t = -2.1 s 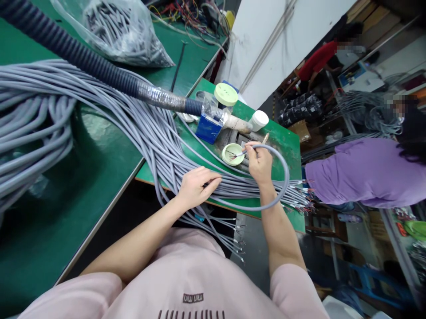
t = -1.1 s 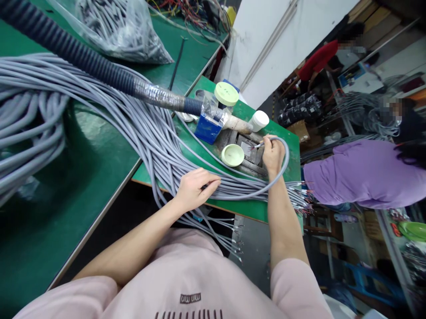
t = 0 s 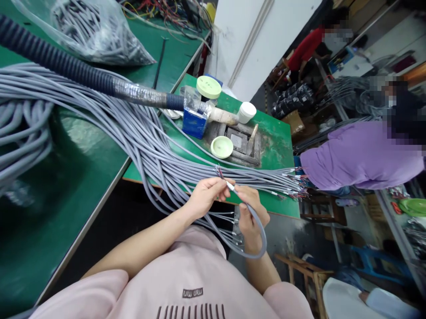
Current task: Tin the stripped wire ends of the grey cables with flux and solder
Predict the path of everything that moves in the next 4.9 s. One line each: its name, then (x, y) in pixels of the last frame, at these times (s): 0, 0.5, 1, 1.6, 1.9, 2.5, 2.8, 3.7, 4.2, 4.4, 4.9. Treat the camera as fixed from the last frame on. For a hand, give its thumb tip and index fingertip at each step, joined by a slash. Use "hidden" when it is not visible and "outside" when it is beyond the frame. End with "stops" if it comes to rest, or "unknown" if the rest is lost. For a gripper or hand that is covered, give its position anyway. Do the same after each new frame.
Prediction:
grey cable with stripped wire ends: (260, 223) (248, 237) (243, 234) stops
left hand: (228, 182)/(231, 191) (239, 199)/(228, 207) (238, 196)/(231, 197) (233, 190)/(224, 195) (231, 189)/(223, 195) (232, 191)/(225, 194) (231, 188)/(223, 195) (229, 190)/(224, 190) (229, 191)/(228, 189) stops
right hand: (242, 205)/(239, 196) (236, 209)/(232, 214) (234, 207)/(229, 218) (230, 206)/(225, 217) (230, 205)/(224, 217) (232, 206)/(225, 218) (231, 205)/(224, 218) (229, 204)/(226, 215) stops

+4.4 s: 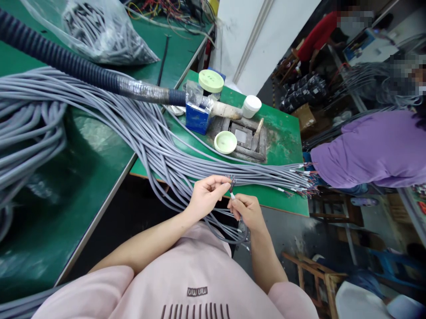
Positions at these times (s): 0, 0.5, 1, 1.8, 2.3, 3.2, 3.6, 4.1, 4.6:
grey cable with stripped wire ends: (243, 226) (245, 228) (249, 225) (246, 222) (244, 221) (257, 202) (258, 192) (259, 191) (267, 187)
left hand: (232, 184)/(231, 183) (234, 183)/(232, 183) (235, 188)/(232, 187) (230, 180)/(230, 182) (229, 179)/(230, 179) (214, 166)/(215, 165) (210, 166)/(215, 165) stops
right hand: (231, 199)/(229, 210) (230, 199)/(228, 208) (230, 200)/(227, 193) (234, 180)/(233, 186) (232, 179)/(232, 183) (238, 150)/(244, 160) (228, 141)/(232, 147) (229, 141)/(231, 146) (249, 134)/(253, 140)

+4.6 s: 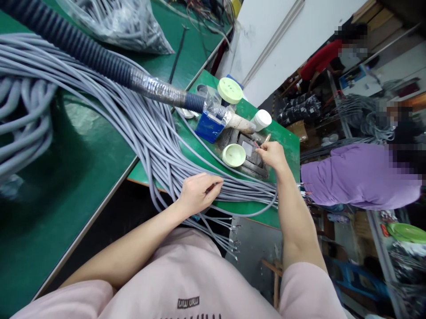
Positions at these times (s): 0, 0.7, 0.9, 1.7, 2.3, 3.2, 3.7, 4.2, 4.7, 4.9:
grey cable with stripped wire ends: (269, 206) (273, 205) (280, 211) (286, 257) (240, 253) hidden hidden hidden hidden hidden
grey cable with stripped wire ends: hidden hidden hidden hidden (273, 208) (273, 208) (273, 208) (272, 216) (293, 233) (311, 239)
left hand: (220, 184)/(224, 184) (220, 184)/(223, 183) (220, 183)/(223, 183) (224, 187)/(224, 185) (237, 212)/(240, 201) (242, 225)/(243, 200) (241, 226)/(243, 199) (243, 220)/(243, 206) (255, 217)/(252, 215) (262, 216)/(262, 203)
right hand: (257, 150)/(260, 156) (259, 149)/(263, 156) (269, 160)/(272, 170) (289, 224)/(286, 230) (239, 241)/(235, 238) unknown

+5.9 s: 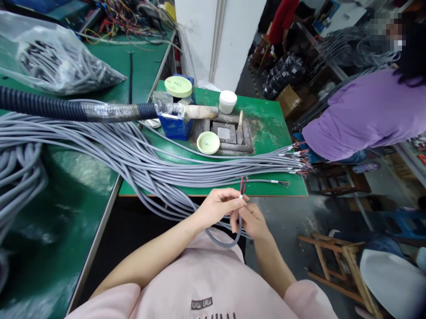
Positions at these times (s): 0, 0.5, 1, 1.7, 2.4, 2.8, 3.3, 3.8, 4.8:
grey cable with stripped wire ends: (240, 229) (238, 226) (237, 224) (237, 226) (239, 214) (233, 207) (241, 178) (242, 176) (249, 164)
left hand: (244, 196)/(244, 198) (233, 186)/(237, 183) (231, 182)/(229, 180) (231, 181)/(226, 184) (232, 184)/(228, 185) (224, 177)/(222, 180) (205, 172)/(206, 173) stops
right hand: (239, 207)/(230, 226) (235, 199)/(225, 213) (231, 199)/(224, 217) (227, 196)/(222, 209) (234, 186)/(229, 181) (226, 172)/(221, 175) (213, 138)/(221, 148) (207, 141)/(212, 147) (227, 129)/(231, 133)

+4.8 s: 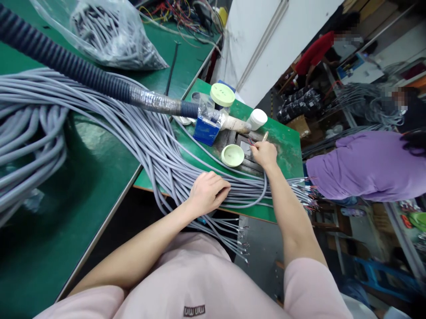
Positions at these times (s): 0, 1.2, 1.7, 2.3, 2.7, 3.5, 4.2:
grey cable with stripped wire ends: (265, 186) (267, 195) (264, 196) (269, 183) (265, 183) (268, 196) (261, 244)
left hand: (229, 188)/(229, 189) (229, 188)/(228, 188) (229, 187)/(228, 188) (229, 188)/(228, 189) (229, 188)/(228, 189) (228, 188)/(228, 188) (257, 205)/(253, 201)
right hand: (252, 146)/(253, 150) (235, 153)/(238, 160) (235, 153)/(237, 157) (255, 145)/(256, 148) (252, 146)/(253, 149) (254, 154)/(256, 165) (255, 202)/(251, 212)

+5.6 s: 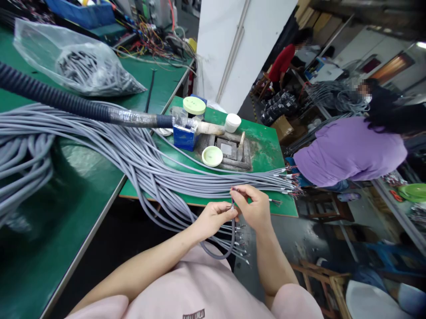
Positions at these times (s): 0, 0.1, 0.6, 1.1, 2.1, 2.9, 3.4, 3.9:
grey cable with stripped wire ends: (233, 237) (232, 237) (231, 236) (227, 239) (225, 233) (224, 238) stops
left hand: (239, 210)/(238, 218) (239, 212)/(238, 219) (237, 212)/(237, 217) (231, 213)/(232, 219) (223, 203)/(228, 208) (227, 213)/(232, 219) (224, 208)/(229, 214) (226, 212)/(230, 217)
right hand: (235, 192)/(232, 192) (234, 191)/(231, 195) (245, 188)/(241, 192) (227, 187)/(223, 196) (235, 197)/(231, 195) (224, 193)/(224, 198) (227, 191)/(227, 195) (230, 192)/(226, 194)

